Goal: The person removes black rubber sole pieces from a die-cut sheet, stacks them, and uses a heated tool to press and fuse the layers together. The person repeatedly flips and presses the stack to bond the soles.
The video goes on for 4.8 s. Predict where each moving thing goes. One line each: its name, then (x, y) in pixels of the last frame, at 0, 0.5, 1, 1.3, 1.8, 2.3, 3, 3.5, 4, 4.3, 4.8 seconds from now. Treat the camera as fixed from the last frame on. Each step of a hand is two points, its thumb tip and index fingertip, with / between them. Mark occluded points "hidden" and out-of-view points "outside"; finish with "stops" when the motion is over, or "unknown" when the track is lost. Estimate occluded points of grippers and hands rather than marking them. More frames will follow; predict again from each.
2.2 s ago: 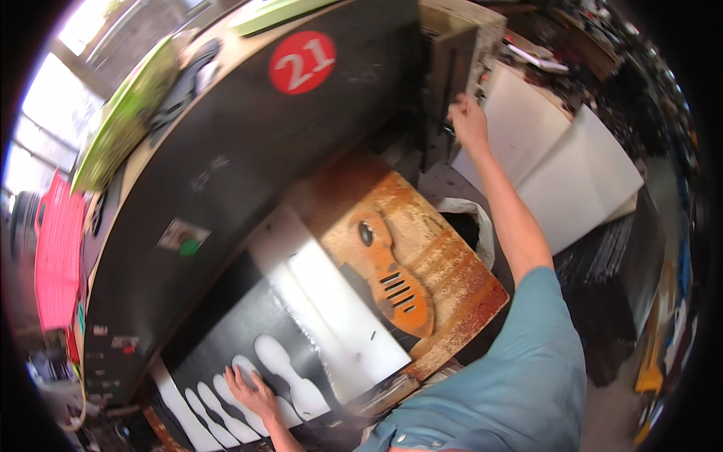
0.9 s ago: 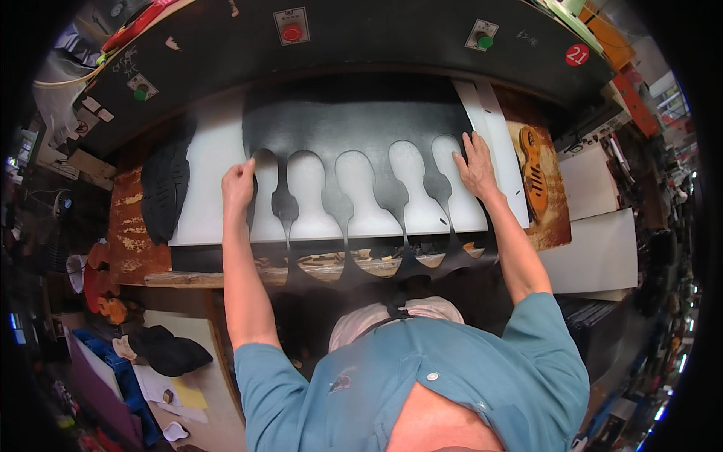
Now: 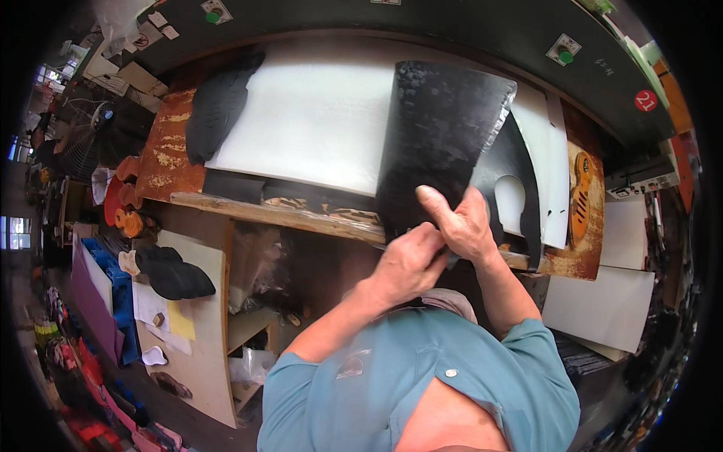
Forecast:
black rubber sheet with cutouts: (458, 153) (370, 132) (357, 153) (327, 153) (300, 113) stops
stack of black rubber soles: (218, 111) (218, 111) (218, 111) (218, 111) (223, 115) (213, 112) (164, 99) (193, 118) (179, 128) stops
left hand: (442, 250)/(438, 245) (330, 169)/(328, 175) (253, 226)/(252, 221) (195, 233)/(198, 226) (214, 121)/(198, 126) (205, 114)/(207, 114) (167, 129)/(164, 111) (186, 161)/(178, 135) (177, 159)/(166, 128) stops
right hand: (430, 194)/(429, 172) (356, 141)/(361, 115) (369, 148)/(369, 128) (323, 140)/(325, 119) (230, 115)/(246, 93) (221, 119)/(229, 98) (175, 132)/(183, 104) (214, 127)/(205, 84) (189, 125)/(183, 112) (184, 126)/(187, 121) (185, 127)/(185, 123)

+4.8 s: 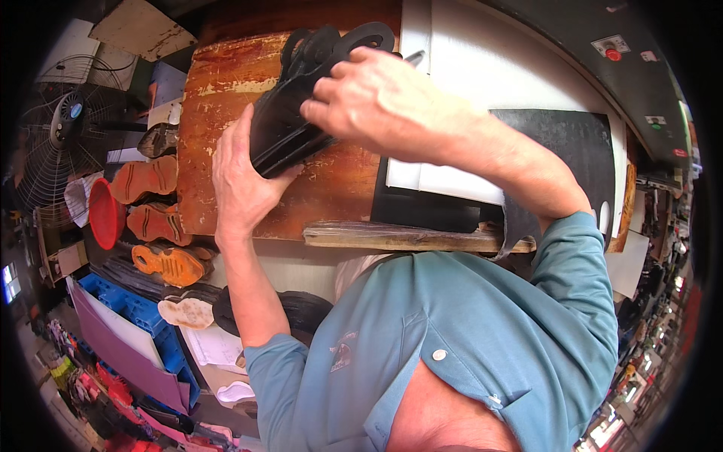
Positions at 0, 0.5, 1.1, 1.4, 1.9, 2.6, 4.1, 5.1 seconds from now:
stack of black rubber soles: (303, 107) (317, 106) (323, 102) (322, 99) (334, 110) (298, 114) (299, 117) (296, 134)
left hand: (291, 164)/(251, 103) (299, 169)/(251, 103) (293, 169)/(270, 106) (287, 164)/(275, 113) (273, 164)/(268, 117) (256, 171)/(229, 136) (288, 156)/(251, 114) (282, 179)/(242, 124)
right hand: (345, 117)/(333, 106) (357, 140)/(359, 126) (376, 115)/(374, 96) (444, 38)/(416, 25) (303, 70)/(306, 66) (344, 102)/(283, 67) (342, 131)/(298, 76) (335, 160)/(296, 72)

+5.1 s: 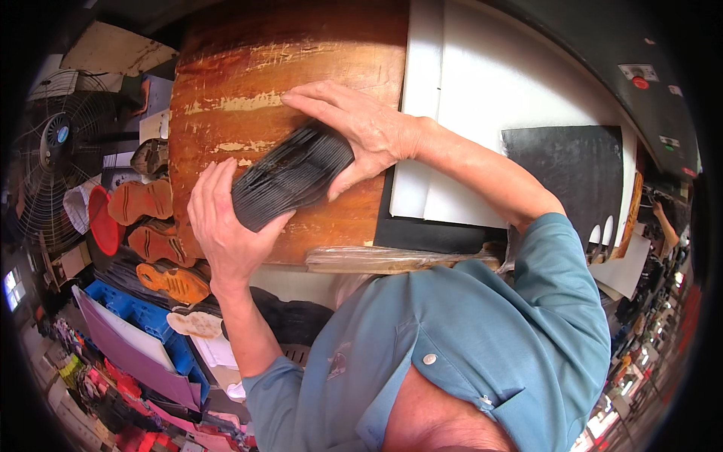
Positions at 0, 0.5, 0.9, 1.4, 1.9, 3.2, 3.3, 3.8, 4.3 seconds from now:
stack of black rubber soles: (294, 172) (286, 177) (282, 180) (302, 197) (394, 196) (386, 184) (384, 184) (368, 185) (364, 185)
left hand: (282, 210)/(234, 162) (263, 226)/(215, 193) (271, 220)/(228, 197) (271, 215)/(237, 187) (287, 140)/(311, 107) (348, 152)/(338, 115) (345, 151)/(330, 115) (336, 167)/(285, 128) (340, 164)/(292, 125)
right hand: (337, 194)/(289, 99) (336, 174)/(300, 119) (334, 168)/(303, 125) (356, 195)/(347, 160) (427, 256)/(443, 202) (370, 270)/(394, 219) (369, 270)/(393, 219) (401, 255)/(404, 213) (384, 248)/(375, 220)

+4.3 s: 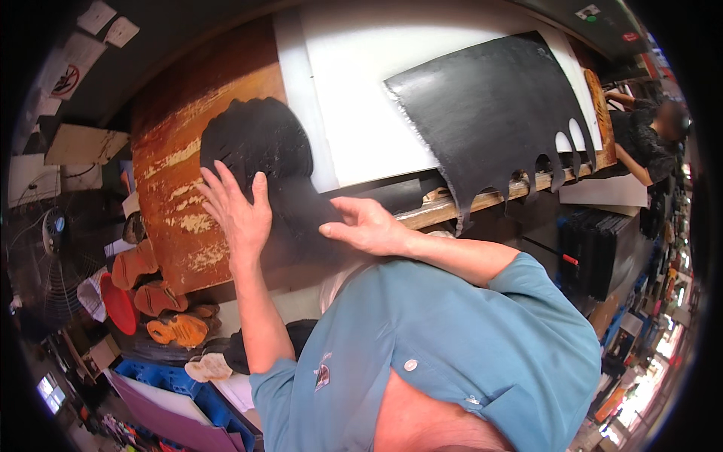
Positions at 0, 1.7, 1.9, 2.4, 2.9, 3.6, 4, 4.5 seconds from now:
stack of black rubber soles: (277, 181) (262, 188) stops
green air gun with hose: hidden outside (293, 161) (381, 190) (418, 77) (367, 109) (367, 111) (373, 111)
left hand: (267, 176)/(221, 160) (162, 214)/(224, 52) (185, 188)/(239, 95) (397, 169)/(398, 158) (232, 182)/(203, 168) (222, 189)/(186, 180) (207, 192)/(181, 184) (222, 187)/(186, 175)

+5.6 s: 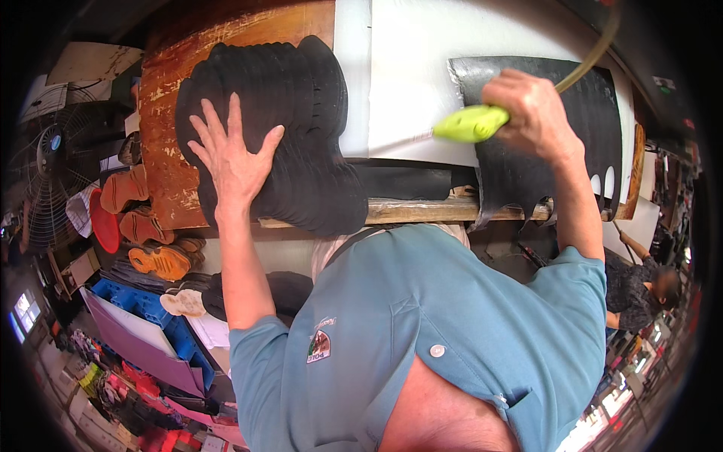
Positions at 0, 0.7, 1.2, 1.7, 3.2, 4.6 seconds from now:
stack of black rubber soles: (277, 133) (268, 131) (268, 131) (268, 131) (260, 136) (255, 136)
green air gun with hose: (473, 123) (484, 97) (458, 104) (433, 89) (376, 126) (465, 149)
left hand: (276, 129)/(235, 94) (269, 130)/(226, 96) (251, 130)/(205, 105) (228, 132)/(195, 109) (192, 138)/(177, 120) (185, 138)/(162, 126)
right hand: (490, 114)/(497, 105) (499, 103)/(507, 96) (478, 99)/(482, 90) (456, 96)/(473, 89) (402, 113)/(412, 100) (489, 136)/(496, 125)

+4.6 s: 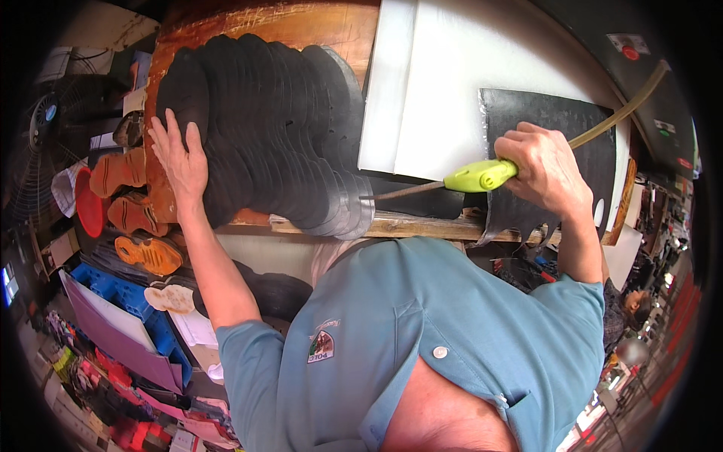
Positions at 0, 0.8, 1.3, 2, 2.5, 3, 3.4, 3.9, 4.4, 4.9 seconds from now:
green air gun with hose: (482, 175) (327, 95) (337, 35) (480, 148) (495, 122) (495, 102) (375, 100) (346, 56) (466, 87) (479, 161)
left hand: (193, 126)/(168, 109) (177, 129)/(167, 110) (170, 128)/(162, 109) (203, 117)/(172, 100) unknown
right hand: (505, 166)/(515, 158) (356, 92)/(365, 75) (352, 49)/(368, 35) (505, 144)/(510, 133) (513, 132)/(522, 124) (513, 120)/(524, 110) (402, 98)/(415, 87) (367, 62)/(378, 48) (482, 87)/(490, 80) (503, 159)/(507, 150)

